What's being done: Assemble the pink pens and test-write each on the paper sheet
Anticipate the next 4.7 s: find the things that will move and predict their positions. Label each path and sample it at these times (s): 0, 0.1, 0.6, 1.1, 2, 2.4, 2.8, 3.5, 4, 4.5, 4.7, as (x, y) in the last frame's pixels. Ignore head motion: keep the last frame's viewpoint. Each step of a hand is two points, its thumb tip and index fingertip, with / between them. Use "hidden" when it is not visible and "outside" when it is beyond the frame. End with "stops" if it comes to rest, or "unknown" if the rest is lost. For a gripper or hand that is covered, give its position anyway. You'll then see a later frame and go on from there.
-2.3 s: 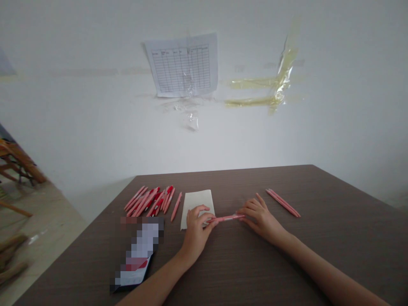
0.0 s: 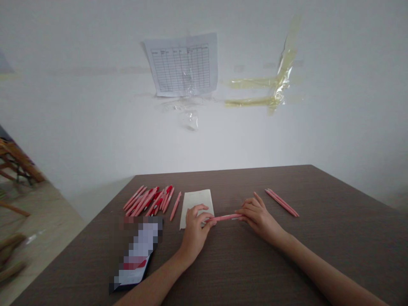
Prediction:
pink pen: (226, 218) (226, 218) (227, 217) (227, 219) (227, 218) (229, 217) (232, 215) (254, 212) stops
left hand: (214, 220)/(214, 219) (213, 220)/(214, 219) (213, 219)/(213, 215) (211, 219)/(212, 221) (210, 220)/(212, 223) (214, 222)/(214, 222) (219, 228)/(219, 224) (216, 226)/(218, 226) stops
right hand: (240, 217)/(234, 214) (240, 217)/(235, 215) (242, 215)/(237, 214) (242, 214)/(241, 221) (241, 214)/(237, 215) (240, 211)/(240, 210) (245, 204)/(244, 205) (260, 190)/(259, 197) (262, 191)/(264, 200) stops

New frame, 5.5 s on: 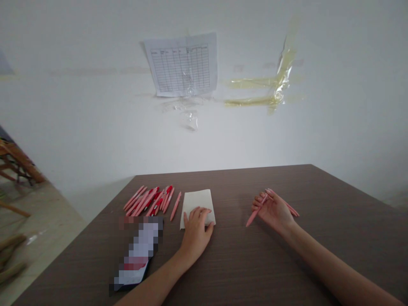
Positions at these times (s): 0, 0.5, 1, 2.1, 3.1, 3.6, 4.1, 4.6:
pink pen: (257, 211) (258, 211) (254, 209) (250, 205) (247, 205) (247, 206) (248, 205) (249, 204)
torn paper sheet: (198, 208) (198, 207) (206, 208) (224, 234) (236, 239) stops
left hand: (208, 223)/(211, 213) (210, 224)/(209, 217) (210, 221)/(208, 213) (221, 239)/(224, 224) (230, 246)/(232, 227) (232, 249)/(232, 227) stops
right hand: (264, 190)/(267, 197) (257, 194)/(260, 193) (261, 189)/(253, 196) (242, 209)/(242, 208) (238, 210)/(237, 209) (238, 210)/(236, 212) (239, 210)/(238, 211) (241, 209)/(240, 210)

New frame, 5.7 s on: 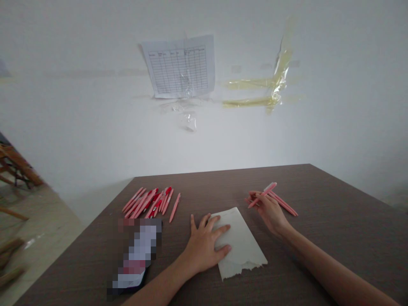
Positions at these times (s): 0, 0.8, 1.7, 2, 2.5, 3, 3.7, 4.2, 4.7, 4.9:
pink pen: (262, 195) (260, 203) (262, 201) (264, 195) (265, 196) (269, 196) (270, 196) (274, 200) (279, 205) (279, 205)
torn paper sheet: (237, 241) (237, 241) (237, 241) (234, 239) (224, 226) (219, 218) (213, 208) (212, 208) (211, 203) (210, 203)
right hand: (257, 193)/(252, 196) (271, 182)/(265, 200) (267, 184)/(261, 197) (260, 188)/(257, 191) (268, 199)/(268, 196) (271, 197)/(273, 196) (276, 196)/(274, 196) (265, 200)/(261, 195) (250, 212)/(245, 209) (250, 212)/(245, 209)

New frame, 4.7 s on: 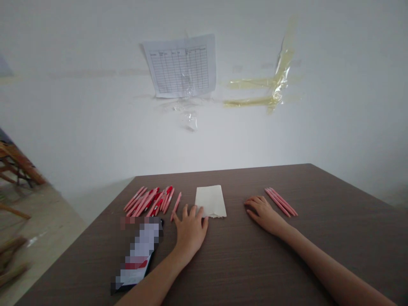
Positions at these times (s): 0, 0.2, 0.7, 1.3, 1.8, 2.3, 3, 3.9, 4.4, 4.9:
pink pen: (176, 207) (176, 207) (176, 207) (179, 201) (199, 205) (224, 220) (227, 221) (222, 219) (219, 219) (219, 220)
left hand: (205, 217)/(204, 208) (205, 216)/(204, 206) (180, 209)/(181, 207) (174, 211)/(176, 211) (193, 212)/(193, 214) (210, 226)/(211, 227) (215, 226)/(215, 227) (212, 223)/(212, 221) (210, 221)/(211, 223) (207, 220)/(211, 224)
right hand: (249, 210)/(243, 207) (249, 210)/(243, 207) (249, 210)/(244, 207) (248, 210)/(243, 206) (249, 210)/(244, 206) (248, 210)/(244, 206) (238, 221)/(235, 216) (236, 216)/(234, 218) (235, 219)/(234, 221) (236, 218)/(234, 221)

